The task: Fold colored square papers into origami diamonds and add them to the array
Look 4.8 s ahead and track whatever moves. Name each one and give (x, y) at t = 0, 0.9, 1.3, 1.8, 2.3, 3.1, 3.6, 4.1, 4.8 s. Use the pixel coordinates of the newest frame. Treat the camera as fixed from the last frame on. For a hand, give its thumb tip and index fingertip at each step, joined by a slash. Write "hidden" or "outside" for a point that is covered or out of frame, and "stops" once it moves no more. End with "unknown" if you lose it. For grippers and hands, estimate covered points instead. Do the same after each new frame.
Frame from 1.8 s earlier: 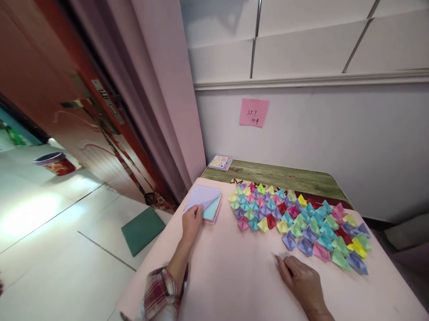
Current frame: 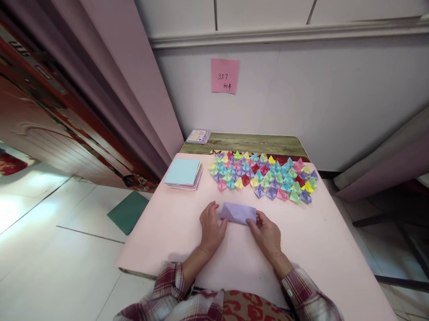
lavender square origami paper: (239, 213) (245, 225) (236, 220) (236, 212) stops
left hand: (225, 219)/(222, 209) (236, 229)/(242, 227) (231, 213)/(230, 209) (214, 210)/(213, 202) (236, 234)/(242, 224) (236, 230)/(238, 216) (236, 230)/(240, 221) (240, 225)/(242, 226) (235, 221)/(234, 224)
right hand: (250, 219)/(253, 213) (251, 238)/(248, 232) (247, 244)/(249, 218) (247, 220)/(246, 212) (247, 217)/(248, 212) (257, 212)/(256, 205) (250, 211)/(254, 213) (250, 221)/(253, 211) (249, 216)/(254, 220)

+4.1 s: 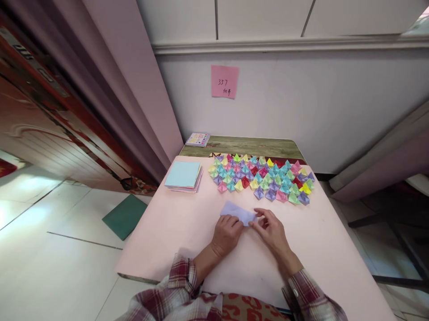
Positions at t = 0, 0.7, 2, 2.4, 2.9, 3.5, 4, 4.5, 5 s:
left hand: (242, 226)/(243, 227) (236, 223)/(235, 226) (237, 226)/(239, 227) (237, 224)/(238, 227) (237, 223)/(235, 226) (237, 223)/(236, 225) (237, 225)/(243, 223) (234, 230)/(242, 224) (232, 232)/(239, 228)
right hand: (252, 223)/(254, 212) (250, 217)/(255, 221) (252, 224)/(251, 223) (251, 219)/(252, 222) (248, 217)/(253, 222) (249, 218)/(253, 222) (249, 217)/(253, 220) (254, 218)/(255, 212) (252, 217)/(252, 212)

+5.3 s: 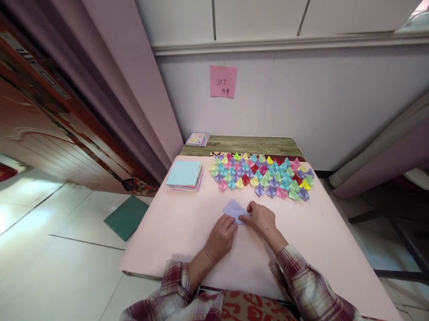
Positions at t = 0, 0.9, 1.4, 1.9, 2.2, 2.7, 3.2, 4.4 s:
lavender square origami paper: (235, 211) (244, 219) (245, 222) (249, 221) (251, 222) (243, 220) (239, 226) (238, 221)
left hand: (232, 230)/(240, 226) (243, 224)/(243, 225) (244, 225)/(243, 207) (245, 226)/(246, 212) (245, 226)/(245, 211) (236, 221)/(239, 225) (232, 232)/(233, 233) (233, 229)/(232, 231)
right hand: (242, 216)/(249, 213) (252, 218)/(255, 204) (249, 225)/(248, 210) (251, 226)/(250, 210) (253, 226)/(253, 209) (258, 231)/(247, 229) (251, 235)/(246, 233) (248, 231)/(249, 233)

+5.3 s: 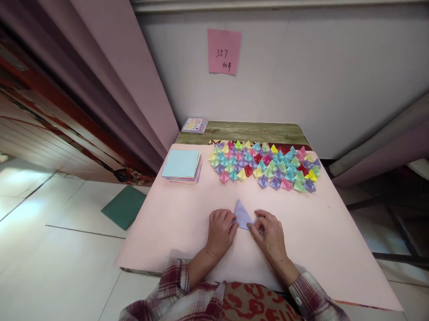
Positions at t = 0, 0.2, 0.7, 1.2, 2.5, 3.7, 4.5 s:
lavender square origami paper: (242, 216) (241, 214) (243, 218) (244, 219) (255, 242) (251, 237) (252, 249)
left hand: (236, 224)/(237, 223) (241, 229)/(246, 227) (237, 235)/(246, 227) (237, 220)/(238, 220) (252, 246)/(252, 235) (253, 234)/(253, 230) (255, 248)/(257, 250)
right hand: (251, 224)/(256, 229) (251, 225)/(249, 222) (265, 245)/(253, 234) (262, 242)/(253, 234) (273, 231)/(263, 236) (255, 232)/(254, 236) (251, 229)/(252, 233)

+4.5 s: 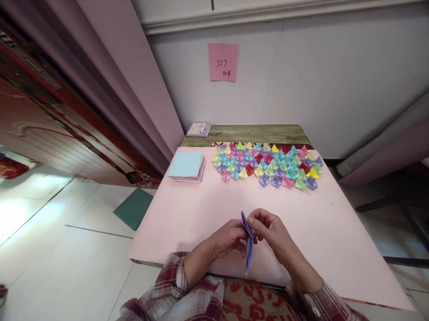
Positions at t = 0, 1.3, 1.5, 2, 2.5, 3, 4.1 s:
lavender square origami paper: (249, 239) (250, 234) (250, 230) (244, 222) (245, 217) (249, 220) (250, 222)
left hand: (252, 239)/(254, 241) (249, 232)/(252, 231) (248, 227)/(253, 227) (242, 219)/(245, 221) (242, 216)/(244, 218) (247, 220)/(248, 225) (247, 233)/(252, 234)
right hand: (247, 219)/(250, 225) (250, 225)/(251, 230) (251, 220)/(251, 223) (254, 220)/(254, 224) (249, 231)/(255, 226) (251, 230)/(247, 228) (251, 240)/(247, 226)

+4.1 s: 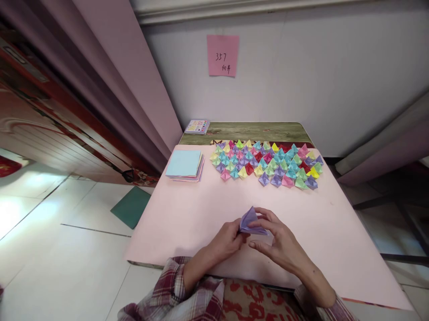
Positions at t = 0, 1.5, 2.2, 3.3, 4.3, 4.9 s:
lavender square origami paper: (251, 223) (246, 224) (253, 222) (246, 215) (244, 208) (241, 213)
left hand: (247, 235)/(252, 236) (250, 223)/(249, 223) (256, 232)/(254, 231) (242, 213)/(240, 216) (240, 227)/(247, 217) (235, 234)/(247, 222)
right hand: (252, 242)/(247, 228) (252, 215)/(251, 208) (259, 209)/(261, 220) (254, 214)/(253, 218) (252, 223)/(243, 213) (251, 213)/(242, 201)

